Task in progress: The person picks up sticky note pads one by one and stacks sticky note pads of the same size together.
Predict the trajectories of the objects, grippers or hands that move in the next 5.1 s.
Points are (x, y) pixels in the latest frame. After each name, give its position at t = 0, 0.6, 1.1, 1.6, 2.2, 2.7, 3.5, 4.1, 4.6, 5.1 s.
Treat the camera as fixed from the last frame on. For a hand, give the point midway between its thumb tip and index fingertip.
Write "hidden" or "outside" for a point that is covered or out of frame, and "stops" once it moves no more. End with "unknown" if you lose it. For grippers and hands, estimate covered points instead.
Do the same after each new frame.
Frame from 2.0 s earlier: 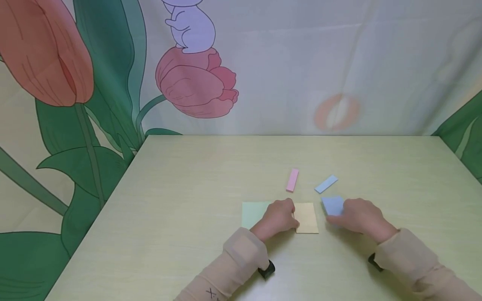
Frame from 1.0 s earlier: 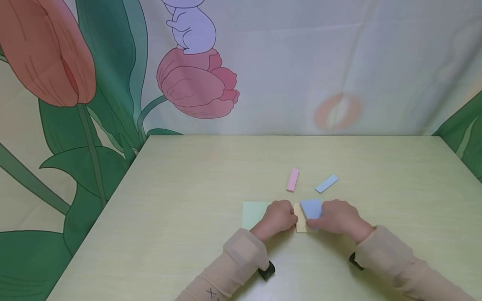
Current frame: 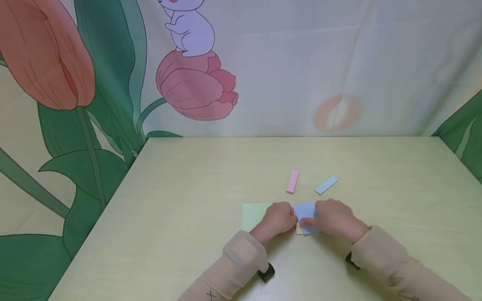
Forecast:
left hand: (280, 216) (280, 215) (280, 213) (281, 206) (277, 212) (280, 224) (281, 214) (284, 198) stops
right hand: (299, 214) (308, 214) (305, 211) (302, 195) (309, 193) (311, 205) (310, 200) (308, 191) stops

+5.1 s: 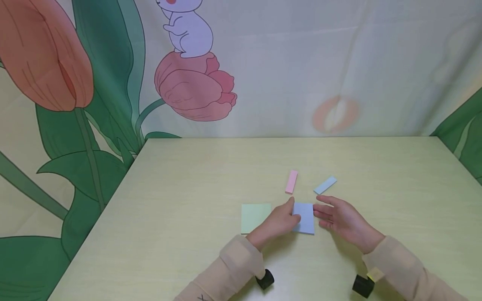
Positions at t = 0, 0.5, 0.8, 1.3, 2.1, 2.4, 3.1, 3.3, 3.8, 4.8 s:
left hand: (284, 198) (284, 199) (281, 194) (276, 185) (276, 179) (276, 178) (279, 180) (278, 180) (276, 181) (280, 176)
right hand: (305, 192) (305, 191) (307, 188) (305, 181) (287, 181) (287, 179) (284, 179) (284, 180) (284, 182) (287, 175)

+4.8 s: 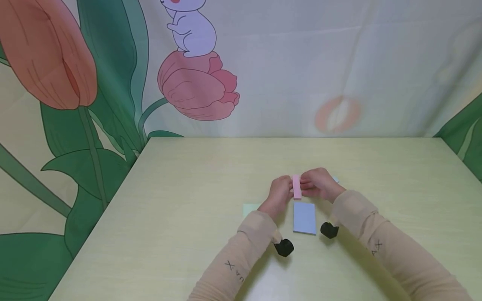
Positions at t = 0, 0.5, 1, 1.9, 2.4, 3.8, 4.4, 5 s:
narrow pink sticky note pad: (297, 186) (302, 188) (307, 189) (318, 192) (324, 194) (330, 207) (333, 215) (335, 222)
left hand: (282, 175) (287, 179) (292, 181) (302, 184) (305, 191) (308, 199) (312, 208) (314, 214)
right hand: (289, 175) (292, 176) (296, 176) (307, 179) (311, 186) (316, 197) (319, 204) (320, 209)

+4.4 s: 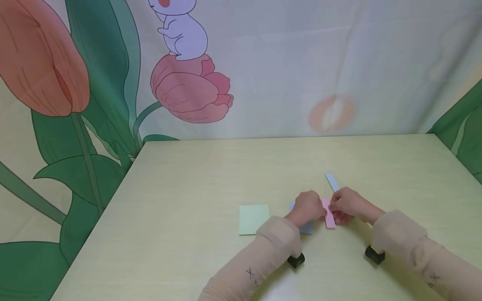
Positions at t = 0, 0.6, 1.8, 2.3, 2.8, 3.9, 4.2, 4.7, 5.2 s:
narrow pink sticky note pad: (328, 214) (330, 221) (329, 226) stops
left hand: (308, 207) (310, 214) (307, 217) (312, 213) (294, 198) (272, 200) (272, 200) (273, 199) (278, 189)
right hand: (314, 203) (315, 208) (313, 211) (315, 211) (311, 196) (298, 195) (298, 195) (304, 191) (307, 190)

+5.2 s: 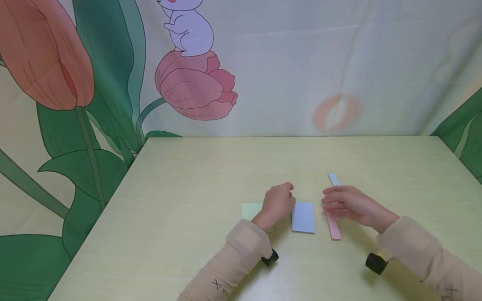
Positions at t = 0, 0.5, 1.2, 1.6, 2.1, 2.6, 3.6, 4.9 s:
narrow light blue sticky note pad: (335, 181) (335, 181) (335, 181) (335, 181) (337, 184) (337, 184) (342, 186) (336, 207)
left hand: (281, 188) (299, 190) (311, 212) (314, 219) (317, 222) stops
right hand: (310, 190) (317, 184) (326, 180) (326, 187) (326, 190) (326, 189) (329, 192) (325, 214)

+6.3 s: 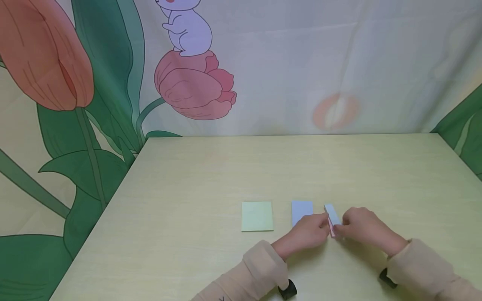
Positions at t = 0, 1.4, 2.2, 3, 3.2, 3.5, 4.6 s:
left hand: (314, 218) (315, 209) (317, 215) (320, 217) (321, 217) (322, 219) (323, 210)
right hand: (323, 222) (321, 202) (319, 199) (322, 206) (321, 207) (321, 207) (320, 201)

